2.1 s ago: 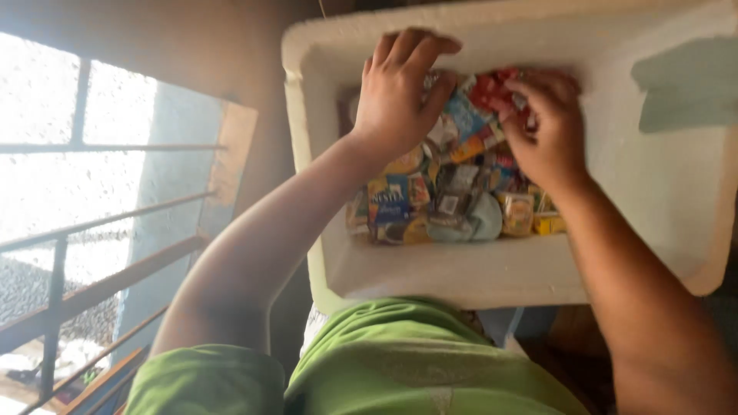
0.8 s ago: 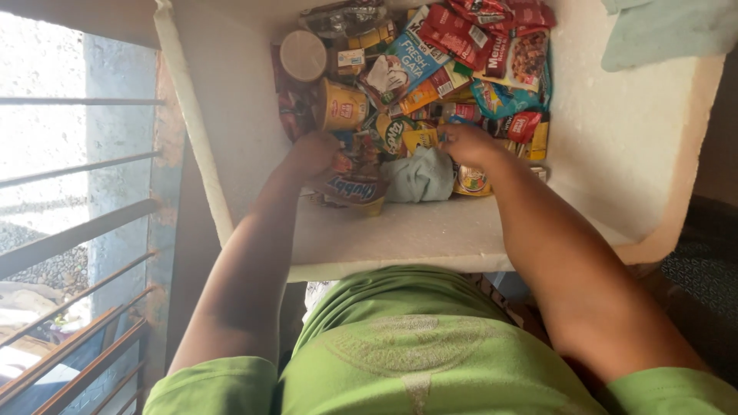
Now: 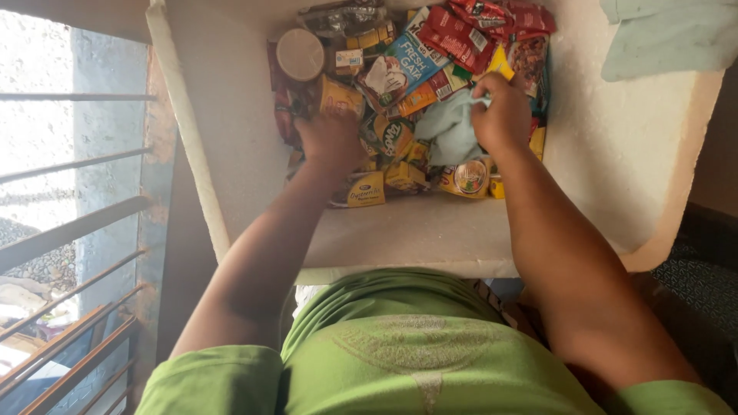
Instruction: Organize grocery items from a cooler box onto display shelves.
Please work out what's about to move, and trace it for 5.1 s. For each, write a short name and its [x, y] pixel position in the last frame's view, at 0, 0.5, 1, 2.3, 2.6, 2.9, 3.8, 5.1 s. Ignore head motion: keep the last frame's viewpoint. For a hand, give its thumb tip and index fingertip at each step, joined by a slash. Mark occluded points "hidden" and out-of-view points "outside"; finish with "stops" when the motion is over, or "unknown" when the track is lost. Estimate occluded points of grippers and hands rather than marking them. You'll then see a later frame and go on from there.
light blue cloth: [450, 127] [445, 152] [436, 156] [451, 154] stops
brown Chubby candy pack: [323, 173] [322, 158] hidden [419, 103] [422, 109] [410, 128] [378, 16] hidden
brown candy pack with clear edges: [343, 18] [343, 18] [343, 18] [377, 103] [358, 118] [409, 183] [361, 38] hidden
small yellow sachet: [498, 65] [456, 97] [442, 109] [429, 66] [422, 62] [402, 46] hidden hidden
left hand: [355, 150]/[345, 125] [373, 192]/[396, 166] [376, 153]/[371, 128] [321, 132]/[324, 125] [329, 118]/[328, 108] [372, 183]/[376, 183] [362, 29]/outside unknown
right hand: [476, 107]/[477, 98] [459, 127]/[457, 121] [449, 124]/[446, 93] [432, 119]/[435, 82] [435, 109]/[442, 82] [446, 64]/[390, 82] [406, 17]/outside unknown

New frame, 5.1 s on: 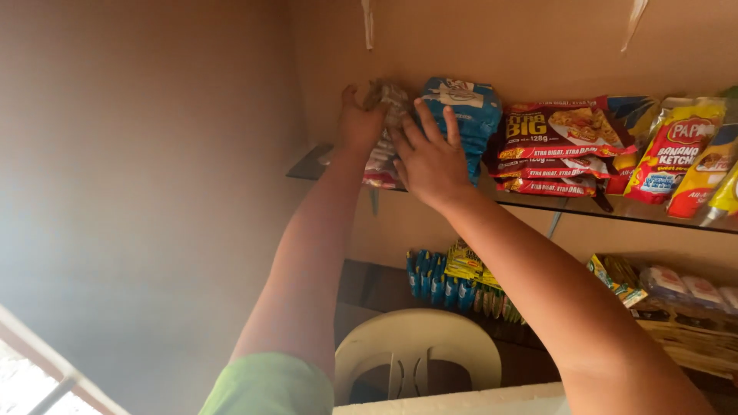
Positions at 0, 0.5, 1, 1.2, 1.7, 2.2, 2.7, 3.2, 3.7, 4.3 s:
brown Chubby candy pack: [386, 115] [387, 154] hidden hidden hidden hidden hidden hidden hidden hidden
brown candy pack with clear edges: [386, 115] [387, 154] hidden hidden hidden hidden hidden hidden hidden hidden
left hand: [383, 103]/[357, 83] [369, 133]/[353, 125] [425, 409]/[425, 386] outside outside outside outside outside outside outside
right hand: [398, 161]/[395, 126] [405, 201]/[402, 170] outside/[443, 400] outside outside outside outside outside outside outside

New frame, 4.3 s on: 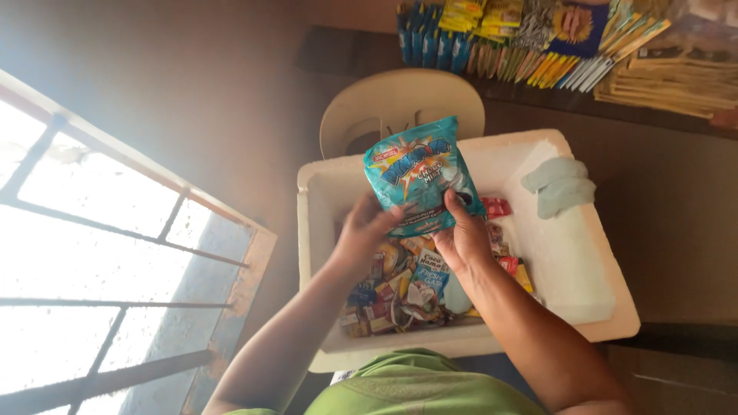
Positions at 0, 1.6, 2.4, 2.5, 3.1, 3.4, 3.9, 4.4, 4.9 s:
teal snack bag: [422, 176] [381, 52] hidden hidden hidden hidden hidden hidden hidden
Coco Mama coconut milk pouch: [428, 277] [428, 277] [428, 277] [428, 277] [433, 273] [424, 279] [415, 238] [403, 223] [397, 212]
red Menudo mix packet: [484, 220] [484, 220] [484, 220] [484, 220] [484, 220] [484, 220] [484, 220] [474, 235] [452, 245]
left hand: [390, 203]/[383, 183] [367, 70]/[364, 67] unknown
right hand: [450, 193]/[442, 180] [407, 68]/[407, 67] [433, 106]/[430, 93] [436, 161]/[432, 151] [439, 297]/[443, 275] [441, 309]/[437, 298] [437, 249]/[432, 254] [469, 255]/[471, 241] [447, 271]/[447, 265]

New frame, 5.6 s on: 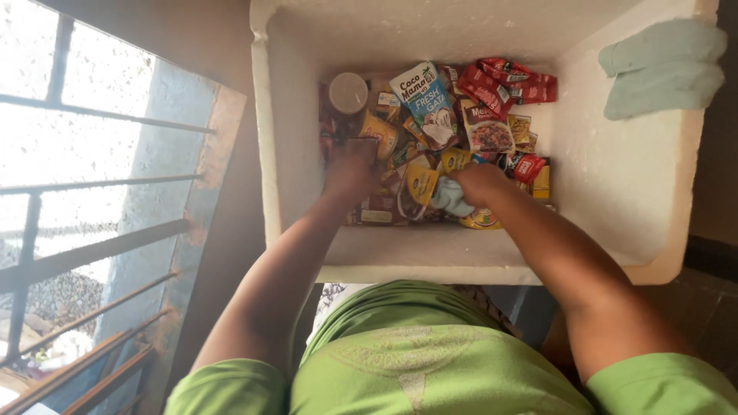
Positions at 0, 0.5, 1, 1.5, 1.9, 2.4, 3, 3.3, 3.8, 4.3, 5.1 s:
light blue cloth: [451, 196] [489, 127] [515, 115] [469, 149] [611, 114] [732, 41] outside [673, 48] outside stops
left hand: [380, 171]/[377, 147] [365, 145]/[367, 120] [389, 149]/[377, 141] [451, 159]/[447, 91] [515, 127]/[507, 97] [519, 33]/[521, 37] outside [570, 15]/[558, 15] outside unknown
right hand: [469, 198]/[451, 176] [505, 131]/[514, 113] [532, 126]/[538, 119] [482, 132]/[478, 125] [687, 55]/[656, 54] outside outside [734, 61]/outside outside unknown

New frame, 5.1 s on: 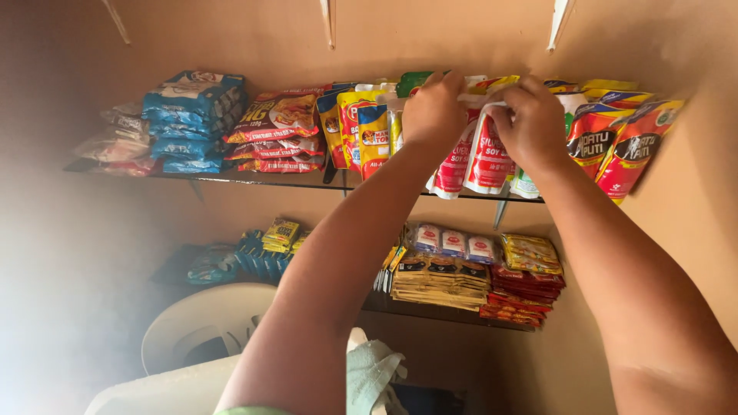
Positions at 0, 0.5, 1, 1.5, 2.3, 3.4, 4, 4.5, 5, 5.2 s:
red soy sauce pouch with ketchup pouch: [453, 156] [422, 195] [269, 338] outside outside stops
red soy sauce pouch: [490, 150] [468, 181] [318, 322] outside outside stops
yellow patis pouch with ketchup pouch: [397, 129] [397, 129] [397, 129] [397, 129] [397, 129] [397, 129] [386, 125] [364, 119] [247, 245] [205, 330]
red Silver Swan soy sauce pouch: hidden hidden hidden hidden hidden [433, 94] [430, 120] [412, 111] [344, 205] [286, 300]
left hand: [456, 106]/[458, 91] [438, 131]/[437, 124] [296, 290]/[294, 281] outside [290, 398]/[289, 391] [377, 133]/[365, 97] [378, 108]/[372, 86] [356, 99]/[351, 78] [278, 205]/[269, 186] [239, 303]/[230, 289]
right hand: [489, 112]/[491, 105] [465, 133]/[459, 113] [339, 283]/[327, 273] outside [290, 395]/[289, 389] [414, 127]/[413, 106] [430, 88]/[419, 85] [417, 65]/[412, 67] [345, 174]/[347, 171] [300, 258]/[287, 257]

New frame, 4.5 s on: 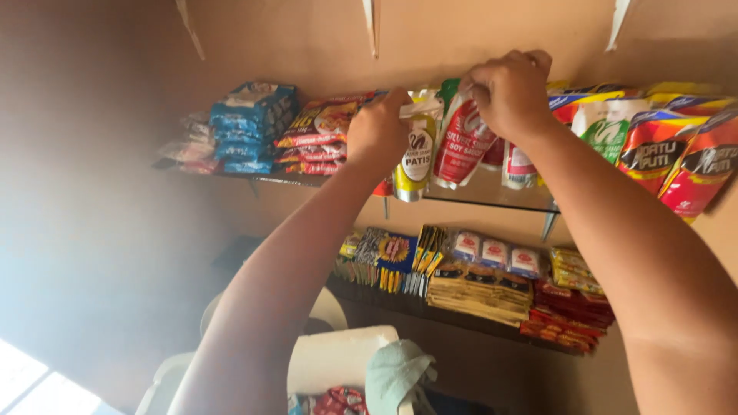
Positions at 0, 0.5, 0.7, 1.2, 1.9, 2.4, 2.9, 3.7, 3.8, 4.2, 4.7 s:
yellow patis pouch with ketchup pouch: [416, 150] [286, 291] [246, 357] outside outside outside stops
red Silver Swan soy sauce pouch: [465, 138] [390, 236] [327, 326] outside outside stops
yellow patis pouch with Papa ketchup pouch: hidden hidden hidden hidden hidden hidden [423, 91] [426, 116] [422, 115] [420, 136] [293, 268]
green tomato sauce pouch: [450, 95] [450, 95] [450, 95] [450, 95] [450, 95] [450, 95] [450, 95] [452, 110] [450, 109] [454, 121] [284, 267]
left hand: [407, 124]/[404, 104] [325, 231]/[318, 213] [282, 319]/[275, 305] outside [294, 410]/[298, 399] [366, 272]/[365, 270] [423, 144]/[422, 114] [424, 100]/[417, 93] [425, 102]/[421, 96] [415, 100]/[411, 91] [292, 236]/[288, 234]
right hand: [474, 91]/[469, 93] [392, 204]/[395, 200] [342, 285]/[330, 282] outside [313, 397]/[310, 392] [372, 273]/[373, 267] [440, 136]/[440, 111] [447, 100]/[452, 75] [445, 101]/[450, 87] [452, 93]/[448, 74] [320, 246]/[315, 239]

